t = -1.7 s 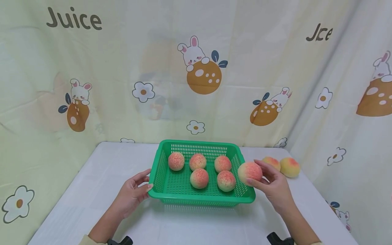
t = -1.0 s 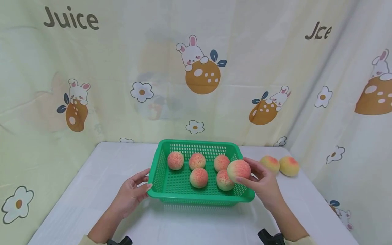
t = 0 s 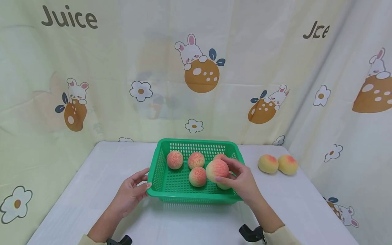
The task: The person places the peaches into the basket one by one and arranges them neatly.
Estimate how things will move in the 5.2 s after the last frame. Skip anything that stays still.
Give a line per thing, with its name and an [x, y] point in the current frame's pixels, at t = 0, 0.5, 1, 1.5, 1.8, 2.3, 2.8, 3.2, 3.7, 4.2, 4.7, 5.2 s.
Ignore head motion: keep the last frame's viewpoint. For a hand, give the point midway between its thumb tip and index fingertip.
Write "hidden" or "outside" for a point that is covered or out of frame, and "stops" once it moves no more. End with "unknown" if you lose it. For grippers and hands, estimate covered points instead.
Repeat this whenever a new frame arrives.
pink speckled peach: [217, 171] [207, 170] [195, 169] [183, 168] [178, 169] [173, 169] [169, 172] [169, 174] stops
right hand: [224, 164] [213, 164] [201, 163] [190, 163] [185, 164] [180, 164] [176, 166] [177, 168] [178, 169] stops

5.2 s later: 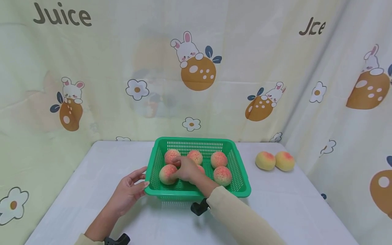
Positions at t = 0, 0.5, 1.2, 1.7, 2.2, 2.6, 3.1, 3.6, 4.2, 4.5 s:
right hand: [178, 167] [185, 164] [212, 155] [236, 152] [265, 154] [280, 159] [290, 157] [295, 155] [294, 154] [291, 155]

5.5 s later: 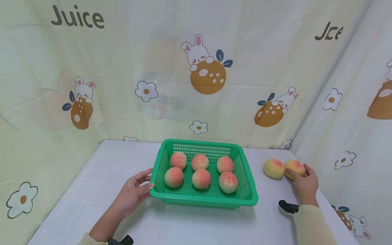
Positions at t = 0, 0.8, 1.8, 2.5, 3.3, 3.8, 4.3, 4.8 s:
yellow peach with red blush: [295, 169] [294, 170] [300, 167] [296, 167] [285, 169] [276, 169] [269, 170] [262, 172]
right hand: [300, 164] [301, 164] [307, 162] [302, 162] [290, 165] [283, 165] [276, 165] [269, 167]

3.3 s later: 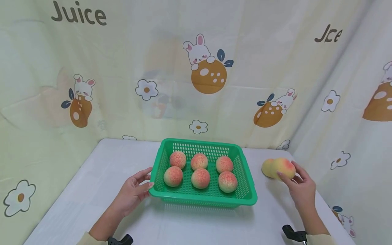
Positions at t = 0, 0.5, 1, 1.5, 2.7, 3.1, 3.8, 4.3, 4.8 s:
yellow peach with red blush: [284, 169] [276, 169] [269, 170] [262, 171] [235, 175] [226, 174] [213, 175] [205, 176] [203, 177]
right hand: [288, 165] [282, 165] [275, 165] [268, 167] [242, 170] [233, 168] [220, 170] [213, 171] [208, 171]

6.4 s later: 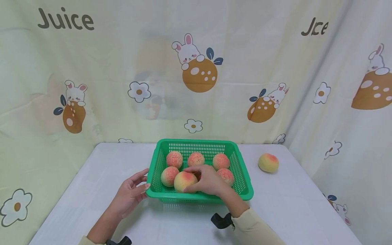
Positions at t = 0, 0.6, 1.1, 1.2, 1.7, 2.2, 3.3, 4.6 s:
right hand: [190, 178] [190, 179] [191, 181] [191, 181] [190, 182] [196, 177] [223, 166] [263, 158]

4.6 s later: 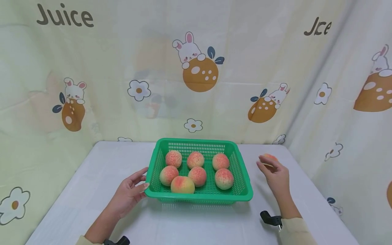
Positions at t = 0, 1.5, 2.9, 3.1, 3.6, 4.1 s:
right hand: [263, 158] [274, 155] stops

